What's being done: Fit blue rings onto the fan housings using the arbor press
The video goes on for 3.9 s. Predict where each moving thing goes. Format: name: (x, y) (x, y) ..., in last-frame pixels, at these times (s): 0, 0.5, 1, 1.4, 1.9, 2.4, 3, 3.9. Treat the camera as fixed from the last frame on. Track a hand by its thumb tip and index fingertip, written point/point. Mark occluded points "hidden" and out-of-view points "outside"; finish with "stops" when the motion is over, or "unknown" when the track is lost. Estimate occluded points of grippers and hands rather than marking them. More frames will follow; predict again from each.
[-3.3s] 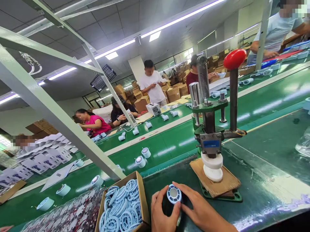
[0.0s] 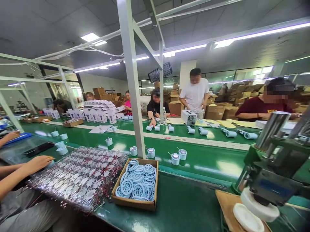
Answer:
light blue fan housing: (175, 159) (175, 159) (177, 157) (190, 178) (192, 209) (193, 212) (192, 210) (252, 215)
blue slotted ring: hidden hidden hidden (175, 215) (189, 202) (193, 209) (193, 207) (250, 210)

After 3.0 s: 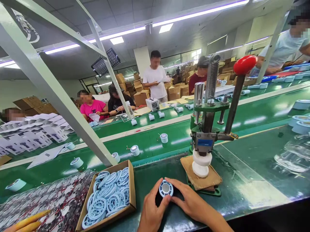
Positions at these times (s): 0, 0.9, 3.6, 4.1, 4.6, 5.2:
arbor press lever with red knob: (238, 92) (231, 100) hidden hidden hidden (240, 99)
light blue fan housing: (166, 191) (199, 169) hidden hidden hidden hidden
blue slotted ring: (166, 188) (200, 166) hidden hidden hidden hidden
light blue fan housing: (164, 138) (164, 138) (173, 136) (176, 162) (181, 195) (175, 187)
blue slotted ring: hidden hidden hidden hidden (148, 199) (155, 212)
left hand: (167, 196)/(162, 181) (204, 167)/(194, 151) unknown
right hand: (171, 200)/(165, 181) (236, 48)/(218, 68) (169, 132)/(171, 133) unknown

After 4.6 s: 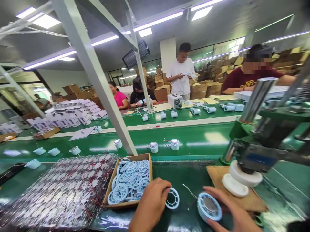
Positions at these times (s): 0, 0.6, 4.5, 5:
light blue fan housing: (209, 207) (199, 195) hidden hidden
blue slotted ring: (171, 198) (174, 211) hidden hidden
light blue fan housing: (175, 144) (175, 144) (207, 145) hidden
left hand: (167, 190)/(174, 192) (172, 220)/(175, 202) (155, 179)/(156, 171) (162, 200)/(170, 199)
right hand: (208, 207)/(205, 190) (204, 204)/(200, 185) (204, 136)/(203, 139) unknown

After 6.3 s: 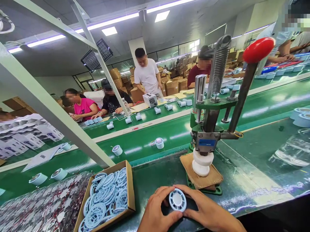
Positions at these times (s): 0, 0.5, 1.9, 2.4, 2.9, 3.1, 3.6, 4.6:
light blue fan housing: (177, 201) (182, 178) (200, 167) hidden hidden hidden hidden hidden
blue slotted ring: (177, 199) (182, 176) (200, 163) hidden hidden hidden hidden hidden
light blue fan housing: (159, 143) (159, 143) (159, 143) (159, 143) (171, 139) (175, 137) (169, 156) (168, 189)
blue slotted ring: hidden hidden hidden hidden hidden hidden (111, 184) (166, 188)
left hand: (180, 217)/(175, 189) (187, 187)/(178, 171) (205, 172)/(195, 153) unknown
right hand: (183, 212)/(174, 187) (225, 170)/(215, 155) unknown

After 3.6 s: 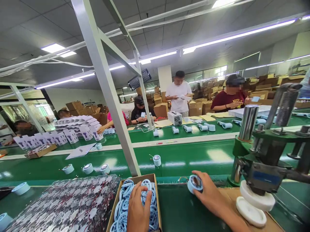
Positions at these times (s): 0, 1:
light blue fan housing: (195, 184) (206, 224)
blue slotted ring: (144, 193) (204, 221)
left hand: (149, 192)/(149, 193) (208, 231)/(196, 211)
right hand: (198, 188)/(192, 173) outside/(199, 209)

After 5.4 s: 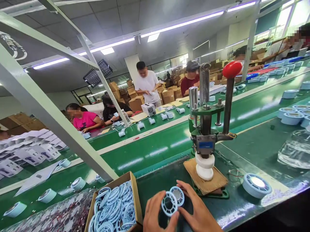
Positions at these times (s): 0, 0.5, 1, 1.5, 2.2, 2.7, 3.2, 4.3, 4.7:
arbor press lever with red knob: (229, 97) (229, 97) (229, 97) (229, 97) (227, 102) (244, 122) (269, 152) hidden hidden
light blue fan housing: (177, 195) (177, 197) (177, 197) (177, 197) (205, 171) (205, 173) (205, 170) hidden hidden
blue slotted ring: hidden (177, 194) (177, 194) (177, 194) (205, 168) (205, 170) (204, 167) hidden hidden
right hand: (182, 205)/(178, 183) (183, 204)/(176, 184) (184, 203)/(175, 186) (187, 206)/(176, 187) (222, 54)/(210, 71) unknown

